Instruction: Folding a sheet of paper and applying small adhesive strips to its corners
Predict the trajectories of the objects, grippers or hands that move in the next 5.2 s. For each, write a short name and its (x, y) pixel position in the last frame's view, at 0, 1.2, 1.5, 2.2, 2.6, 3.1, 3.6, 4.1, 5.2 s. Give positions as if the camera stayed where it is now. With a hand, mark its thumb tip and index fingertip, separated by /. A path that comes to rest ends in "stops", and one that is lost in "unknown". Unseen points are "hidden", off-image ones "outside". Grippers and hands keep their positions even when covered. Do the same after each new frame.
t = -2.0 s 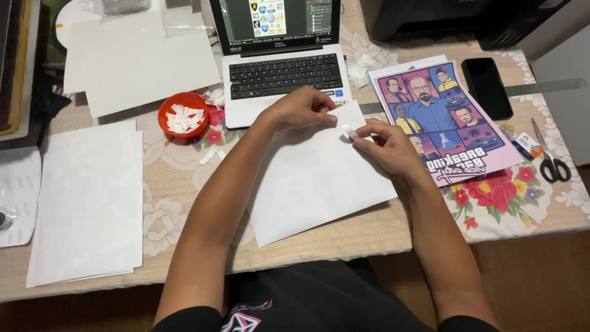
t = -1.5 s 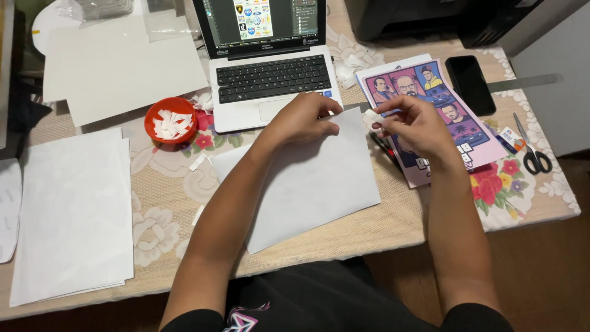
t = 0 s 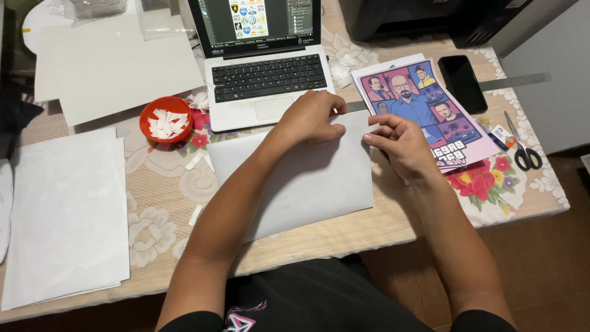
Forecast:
left hand: (342, 132)/(343, 121) (354, 134)/(354, 121) (354, 132)/(355, 120) (357, 133)/(357, 122) (355, 131)/(356, 122) stops
right hand: (367, 140)/(368, 122) (359, 136)/(377, 130) (361, 135)/(368, 129) (362, 133)/(381, 116) (363, 135)/(375, 117) (364, 138)/(373, 120) (360, 133)/(368, 121) (357, 135)/(371, 121) (364, 138)/(377, 122)

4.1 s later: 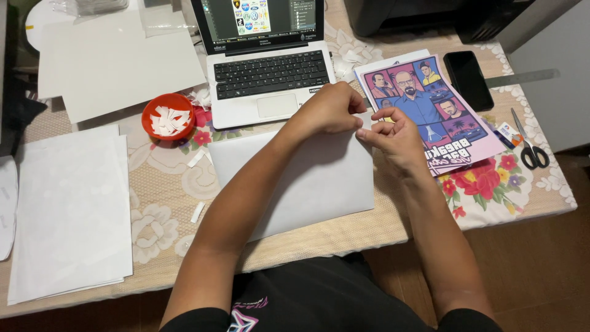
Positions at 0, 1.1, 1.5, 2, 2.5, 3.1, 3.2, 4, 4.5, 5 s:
white paper sheet: (299, 175) (300, 175) (305, 175) (303, 172) (309, 160) (310, 156) (309, 156) (309, 156) (303, 156) (294, 158)
left hand: (361, 124)/(365, 117) (360, 125)/(360, 117) (329, 130)/(328, 124) (279, 140)/(279, 128) (248, 154)/(248, 127) (251, 142)/(246, 125) (246, 135)/(245, 124) (246, 137)/(244, 127) (246, 137)/(242, 126) (234, 130)/(234, 120)
right hand: (361, 132)/(375, 118) (368, 134)/(382, 119) (369, 132)/(376, 119) (371, 127)/(373, 120) (381, 120)/(381, 116) (382, 119)/(385, 114) (377, 119)/(383, 111) (297, 131)/(293, 96) (277, 140)/(268, 108) (262, 150)/(251, 106)

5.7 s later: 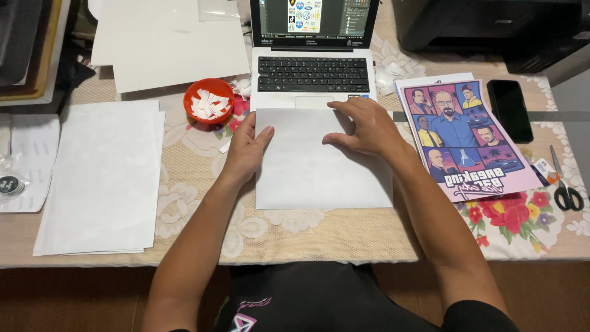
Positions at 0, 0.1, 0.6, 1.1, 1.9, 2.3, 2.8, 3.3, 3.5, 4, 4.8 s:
left hand: (270, 125)/(272, 112) (271, 124)/(272, 111) (271, 123)/(272, 111) (270, 123)/(271, 111) (272, 124)/(272, 111) (271, 126)/(273, 111) (261, 134)/(259, 121) (265, 135)/(261, 123) (233, 113)/(226, 102) (187, 103)/(188, 98) (194, 115)/(191, 105)
right hand: (324, 138)/(329, 105) (327, 138)/(332, 106) (329, 141)/(333, 106) (293, 192)/(285, 141) (296, 141)/(296, 114) (309, 132)/(314, 104) (314, 135)/(320, 111) (323, 141)/(336, 120) (323, 142)/(336, 121) (329, 142)/(335, 122) (338, 144)/(338, 124)

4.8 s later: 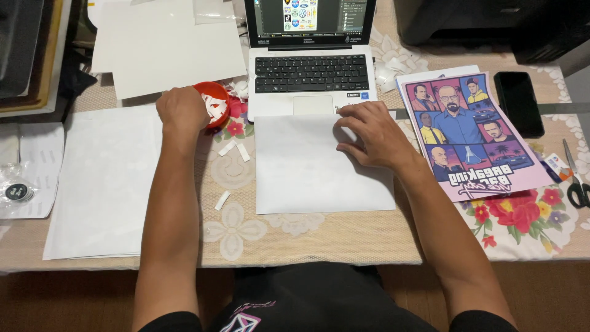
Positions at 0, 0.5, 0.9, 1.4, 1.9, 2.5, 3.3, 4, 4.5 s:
small adhesive strip: hidden hidden (324, 125) (329, 134) (329, 128) (331, 127) (335, 129) (337, 123) (329, 136)
left hand: (194, 120)/(191, 109) (207, 92)/(206, 90) (319, 131)/(323, 127) (323, 132)/(329, 131) (319, 123)/(327, 121) (321, 121)/(327, 120) (334, 132)/(332, 126) (331, 126)/(334, 123) (321, 131)/(323, 131)
right hand: (337, 145)/(335, 125) (335, 144)/(336, 124) (335, 136)/(339, 127) (337, 131)/(339, 126) (337, 134)/(337, 127) (339, 131)/(337, 128) (340, 132)/(338, 129) (342, 129)/(341, 127) (344, 126)/(346, 127)

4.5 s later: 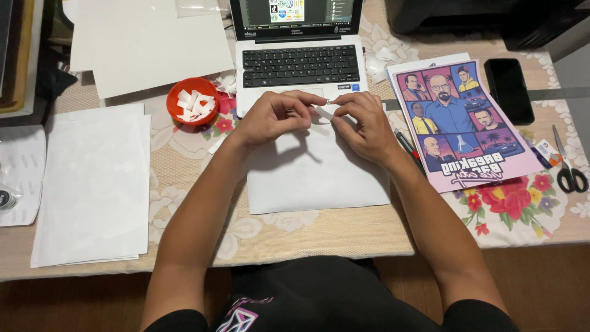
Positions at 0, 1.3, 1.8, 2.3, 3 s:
small adhesive strip: (318, 129) (284, 77) hidden hidden hidden
left hand: (310, 124)/(312, 124) (270, 81)/(271, 84) (317, 89)/(319, 81) (318, 96)/(320, 90) (350, 105)/(350, 93)
right hand: (334, 118)/(336, 119) (328, 126)/(331, 121) (339, 129)/(349, 91) (376, 122)/(393, 93) (373, 117)/(379, 100)

